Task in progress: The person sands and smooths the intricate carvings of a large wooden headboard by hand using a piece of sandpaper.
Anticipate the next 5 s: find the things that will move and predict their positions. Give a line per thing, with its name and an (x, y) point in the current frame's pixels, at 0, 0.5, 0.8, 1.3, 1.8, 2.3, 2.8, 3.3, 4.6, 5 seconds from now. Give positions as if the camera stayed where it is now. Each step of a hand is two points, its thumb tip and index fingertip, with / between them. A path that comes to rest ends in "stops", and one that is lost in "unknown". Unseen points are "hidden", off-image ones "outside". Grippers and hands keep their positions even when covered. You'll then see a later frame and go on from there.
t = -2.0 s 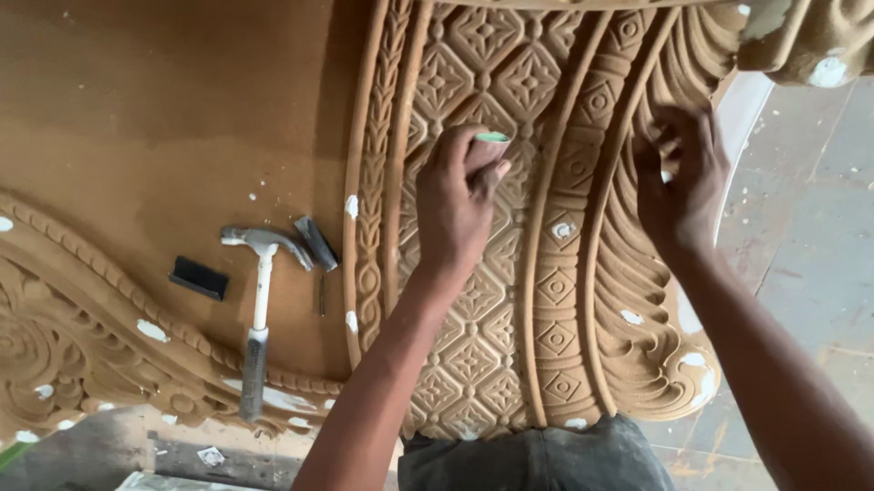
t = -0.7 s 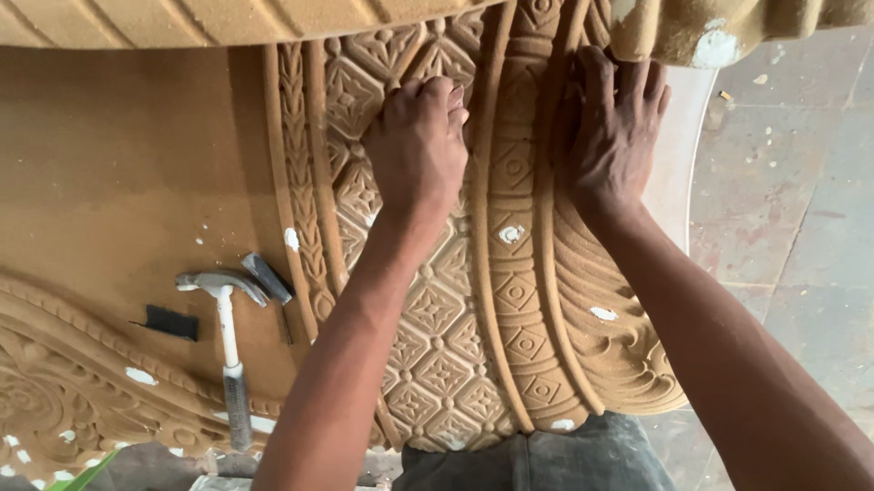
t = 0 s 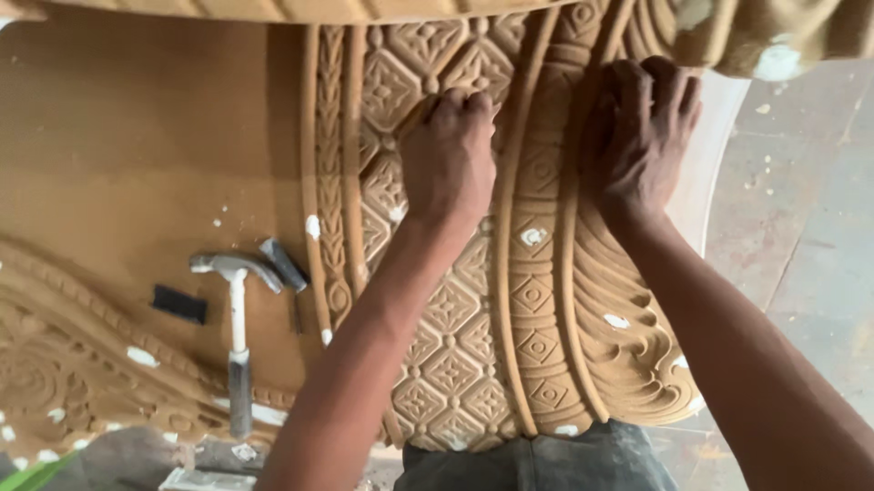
small folded piece of sandpaper: (493, 108) (369, 165) (375, 179) (424, 290) (369, 177) (364, 183) (406, 154) (358, 182) (405, 105) (396, 142)
left hand: (477, 122)/(475, 105) (364, 170)/(356, 166) (388, 187)/(373, 161) (407, 281)/(395, 267) (344, 210)/(321, 182) (351, 206)/(327, 179) (356, 207)/(329, 180) (358, 208)/(327, 179) (358, 205)/(322, 172) (356, 206)/(320, 172)
right hand: (609, 102)/(621, 72) (614, 105)/(619, 73) (583, 128)/(589, 105) (404, 280)/(373, 241) (378, 173)/(372, 165) (380, 166)/(373, 172) (417, 166)/(413, 172) (378, 158)/(366, 173) (400, 123)/(402, 110) (409, 126)/(416, 129)

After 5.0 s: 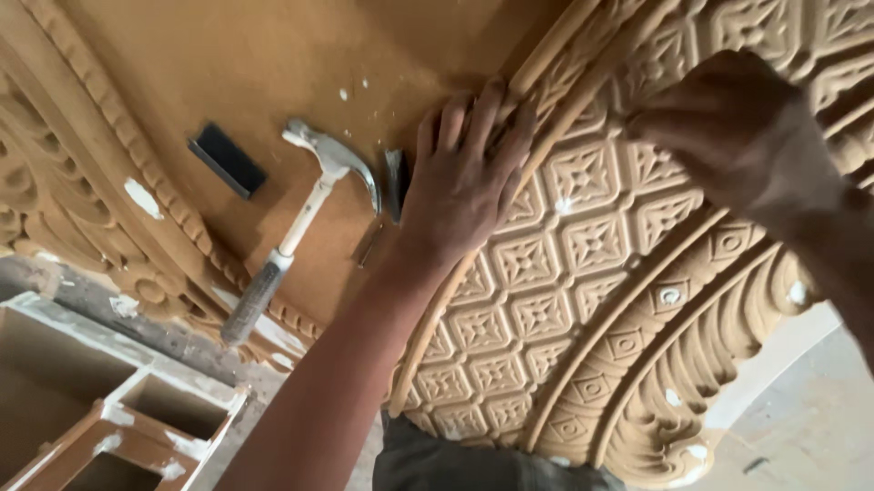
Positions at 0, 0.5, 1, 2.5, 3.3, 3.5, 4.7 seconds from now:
small folded piece of sandpaper: (623, 125) (710, 127) (649, 106) (758, 93) (782, 95) hidden hidden
left hand: (523, 160)/(530, 102) (521, 165)/(530, 106) (530, 160)/(539, 106) (515, 165)/(531, 105) (607, 148)/(637, 67) (614, 138)/(641, 59) (614, 131)/(641, 57)
right hand: (660, 124)/(661, 131) (685, 126)/(687, 133) (653, 109)/(668, 96) (752, 68)/(746, 71) (752, 98)/(751, 107) (715, 118)/(731, 117) (722, 101)/(729, 96)

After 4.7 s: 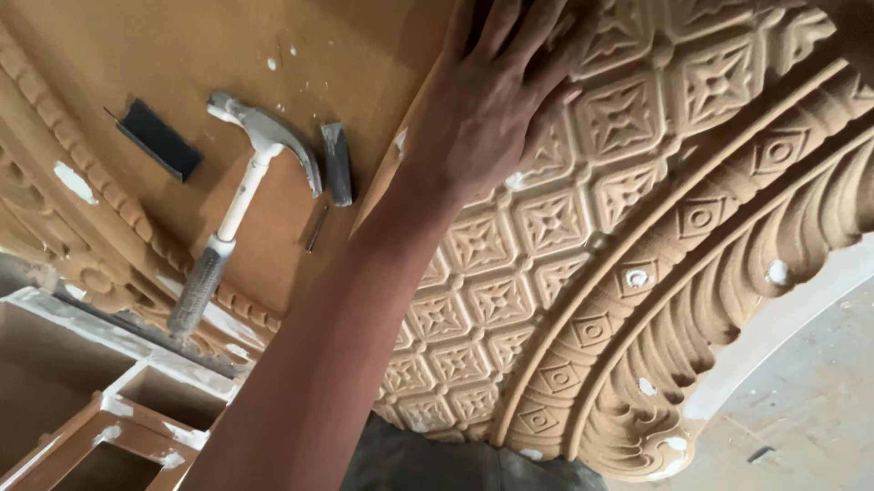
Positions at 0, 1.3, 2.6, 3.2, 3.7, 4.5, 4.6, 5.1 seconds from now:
left hand: (574, 97)/(593, 11) (711, 136)/(686, 123) outside outside (781, 33)/(764, 38) outside outside outside
right hand: (686, 51)/(690, 44) (688, 217)/(780, 184) (873, 145)/outside (827, 144)/outside (860, 161)/outside outside outside (867, 172)/outside

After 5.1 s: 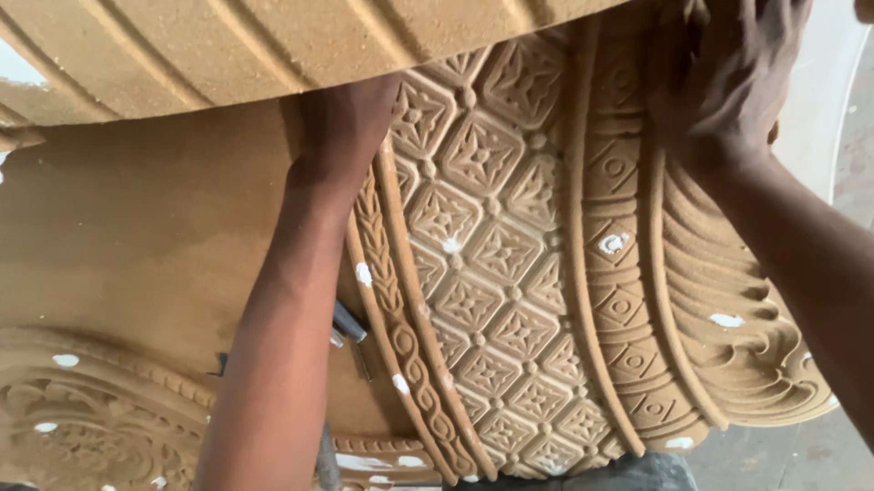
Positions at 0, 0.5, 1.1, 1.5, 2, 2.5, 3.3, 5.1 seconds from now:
left hand: (386, 61)/(380, 49) (381, 58)/(372, 61) (386, 52)/(386, 70) (401, 62)/(411, 84) (426, 50)/(425, 69) (438, 7)/outside outside outside
right hand: (693, 31)/outside (695, 26)/outside (695, 21)/outside (691, 26)/outside (683, 27)/outside (704, 28)/outside (694, 31)/outside (708, 18)/outside

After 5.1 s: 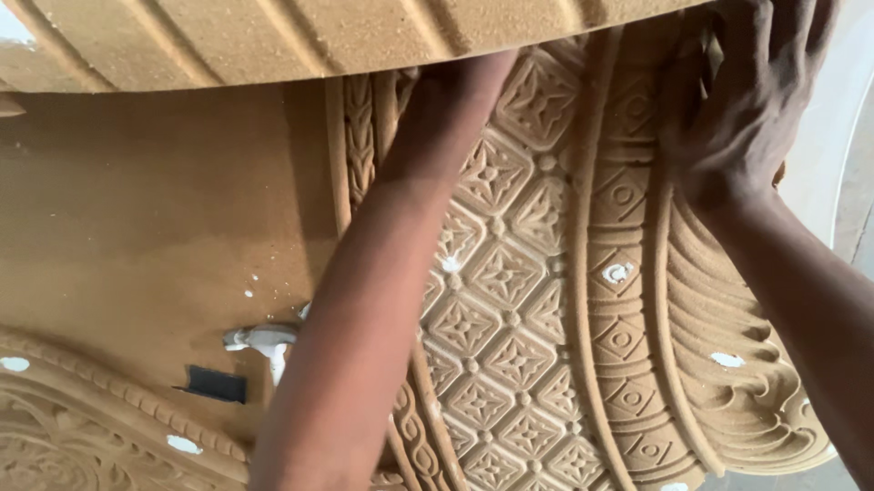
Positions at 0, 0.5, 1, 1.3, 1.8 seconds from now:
small folded piece of sandpaper: hidden hidden hidden (428, 123) (438, 407)
right hand: (709, 62)/(714, 27) (715, 61)/(719, 23) (717, 63)/(717, 27) (717, 61)/(720, 39) (694, 71)/(705, 54)

